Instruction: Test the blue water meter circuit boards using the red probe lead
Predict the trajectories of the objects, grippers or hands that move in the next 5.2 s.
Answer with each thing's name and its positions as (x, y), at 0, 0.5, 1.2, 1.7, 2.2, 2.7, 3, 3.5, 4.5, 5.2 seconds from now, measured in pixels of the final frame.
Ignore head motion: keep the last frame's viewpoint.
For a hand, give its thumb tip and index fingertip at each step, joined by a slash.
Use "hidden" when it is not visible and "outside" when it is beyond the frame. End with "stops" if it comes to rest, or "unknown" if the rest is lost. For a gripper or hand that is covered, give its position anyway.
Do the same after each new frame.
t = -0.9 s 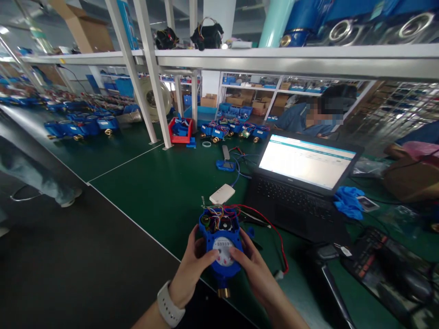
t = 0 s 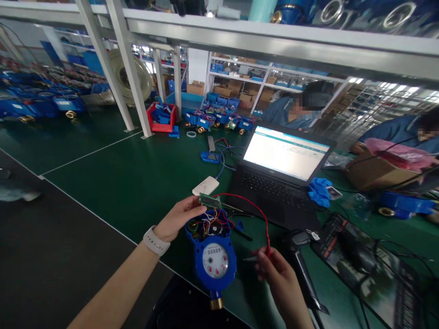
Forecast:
red probe lead: (266, 224) (270, 204) (264, 200) (263, 199) (260, 197) (255, 193) stops
green circuit board with LCD: (209, 201) (209, 217) (212, 218) (213, 219) (213, 221) (212, 223) stops
left hand: (209, 208)/(208, 203) (219, 228)/(205, 201) (218, 227)/(213, 209) (220, 225)/(215, 209) (219, 226)/(215, 212) (218, 228)/(215, 213) (218, 227)/(215, 212) (218, 228)/(216, 213) stops
right hand: (258, 253)/(257, 254) (260, 235)/(261, 225) (246, 222)/(246, 215) (240, 227)/(240, 220) (238, 226)/(236, 220) (233, 223)/(230, 217) (232, 223)/(230, 215) (233, 225)/(231, 216) stops

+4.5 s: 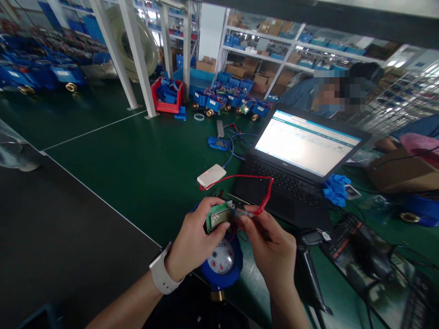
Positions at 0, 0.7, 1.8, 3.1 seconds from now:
red probe lead: (270, 186) (270, 186) (271, 187) (291, 199)
green circuit board with LCD: (219, 217) (219, 217) (219, 217) (209, 207)
left hand: (226, 223)/(225, 207) (225, 223)/(225, 208) (224, 221)/(224, 207) (219, 212)/(210, 195)
right hand: (243, 220)/(242, 211) (243, 222)/(242, 212) (244, 221)/(243, 212) (273, 220)/(270, 207)

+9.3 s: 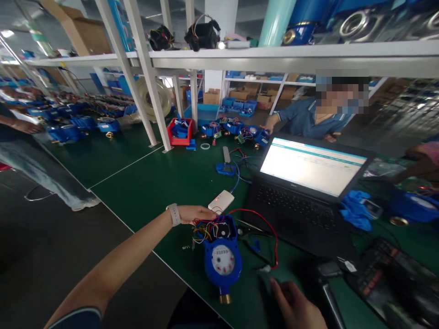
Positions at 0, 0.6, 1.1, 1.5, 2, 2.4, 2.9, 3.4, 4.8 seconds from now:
red probe lead: (275, 238) (279, 237) (280, 229) (273, 205) (252, 194) (240, 193) (250, 190) (270, 205) (264, 204)
green circuit board with LCD: (191, 238) (190, 237) (206, 214) (220, 216) (223, 216) (222, 208) (220, 207) (224, 222) (230, 229)
left hand: (215, 218)/(217, 218) (191, 226)/(196, 230) (209, 223)/(206, 212) (225, 221)/(222, 212) (231, 222)/(226, 212) (221, 209)/(225, 206) (217, 208)/(224, 204) (234, 228)/(227, 216) (237, 234)/(236, 223)

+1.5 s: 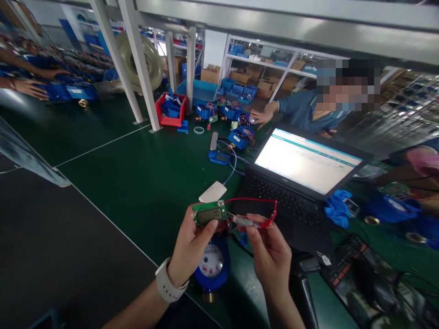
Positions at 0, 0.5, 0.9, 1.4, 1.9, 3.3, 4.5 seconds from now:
red probe lead: (275, 208) (249, 192) (235, 189) (247, 186) (270, 208) (264, 207) (262, 205)
green circuit board with LCD: (209, 213) (213, 213) (212, 204) (210, 203) (214, 220) (220, 228) (221, 229)
left hand: (215, 218)/(212, 207) (221, 220)/(216, 207) (211, 205)/(216, 201) (206, 203)/(215, 199) (224, 226)/(217, 212) (226, 233)/(226, 220) (227, 236)/(225, 223)
right hand: (249, 227)/(248, 219) (239, 215)/(236, 214) (227, 204)/(226, 206) (244, 199)/(234, 199) (247, 233)/(250, 221) (242, 232)/(239, 225) (241, 235)/(238, 228)

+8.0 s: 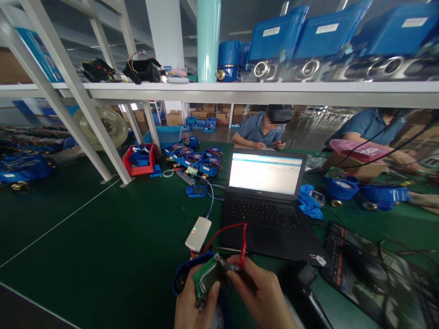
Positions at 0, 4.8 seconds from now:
blue water meter: (202, 297) (173, 233)
red probe lead: (244, 238) (259, 268)
green circuit board with LCD: (209, 276) (148, 284)
left hand: (217, 278)/(212, 266) (136, 236)/(141, 235)

